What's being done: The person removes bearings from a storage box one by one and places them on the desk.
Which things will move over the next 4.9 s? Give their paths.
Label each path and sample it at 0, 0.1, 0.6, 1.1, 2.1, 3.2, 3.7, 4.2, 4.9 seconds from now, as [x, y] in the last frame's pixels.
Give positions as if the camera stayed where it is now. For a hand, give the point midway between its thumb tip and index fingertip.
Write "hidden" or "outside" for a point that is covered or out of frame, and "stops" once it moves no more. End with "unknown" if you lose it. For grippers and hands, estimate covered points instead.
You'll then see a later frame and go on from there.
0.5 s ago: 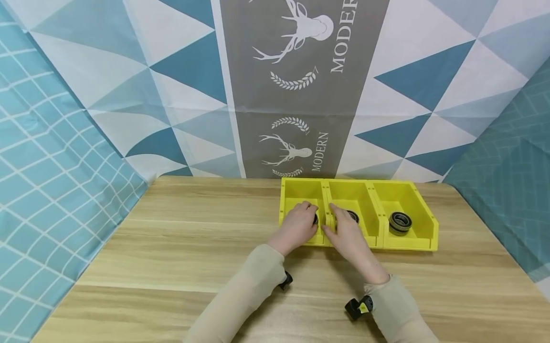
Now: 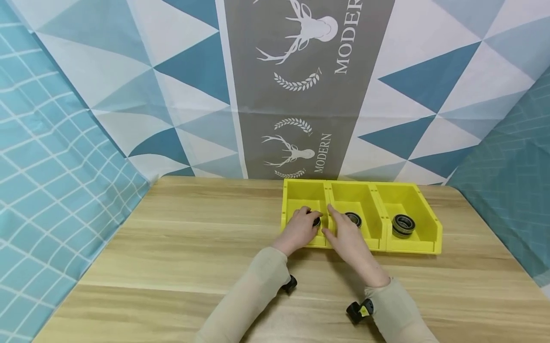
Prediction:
black and silver ring bearing: [315, 221] [315, 221] [315, 221] [315, 222] [314, 221] [313, 222] [314, 224] [309, 229] [298, 240]
left hand: [316, 222] [316, 222] [315, 223] [316, 224] [312, 224] [312, 225] [313, 225] [314, 230] [303, 241]

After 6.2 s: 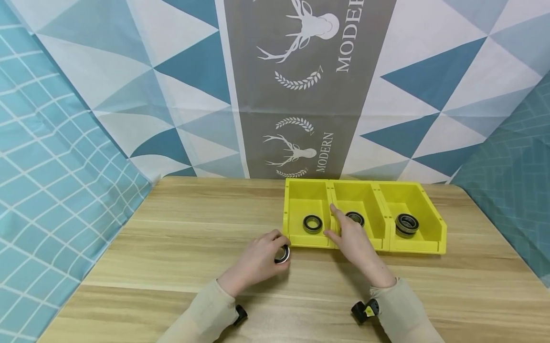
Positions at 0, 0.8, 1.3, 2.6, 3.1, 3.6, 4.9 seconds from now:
black and silver ring bearing: [281, 253] [278, 260] [276, 261] [279, 271] stops
left hand: [284, 257] [280, 264] [277, 267] [278, 279] stops

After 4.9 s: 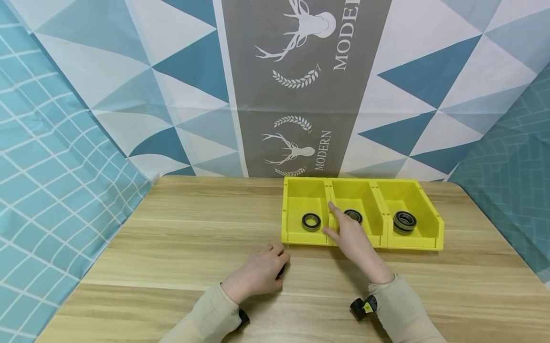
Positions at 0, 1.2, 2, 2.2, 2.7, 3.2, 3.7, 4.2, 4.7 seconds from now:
left hand: [279, 276] [289, 255] [304, 226] [304, 222] [309, 220] [312, 219] [313, 221] stops

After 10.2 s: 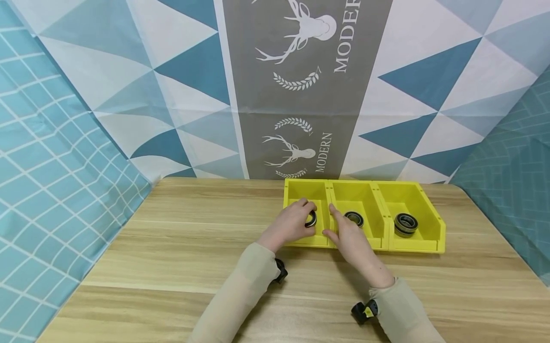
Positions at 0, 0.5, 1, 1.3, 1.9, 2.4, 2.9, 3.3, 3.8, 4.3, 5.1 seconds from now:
black and silver ring bearing: [309, 219] [309, 223] [307, 228] [304, 231] [307, 238] [306, 241] [306, 243] [309, 245] [310, 249] [311, 256] [313, 261]
left hand: [310, 221] [311, 224] [310, 230] [308, 235] [309, 242] [308, 246] [309, 249] [311, 251] [310, 257] [311, 263] [312, 269]

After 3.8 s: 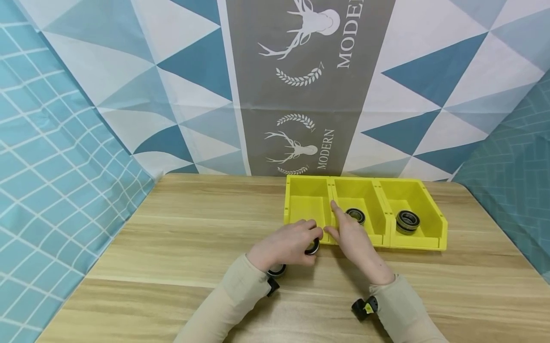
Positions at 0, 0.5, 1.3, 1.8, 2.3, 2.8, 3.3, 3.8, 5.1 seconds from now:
black and silver ring bearing: [311, 246] [313, 252] [314, 258] [315, 261] [314, 265] [314, 267] [312, 268] [312, 270] [313, 273]
left hand: [311, 253] [312, 259] [313, 265] [313, 268] [312, 272] [312, 274] stops

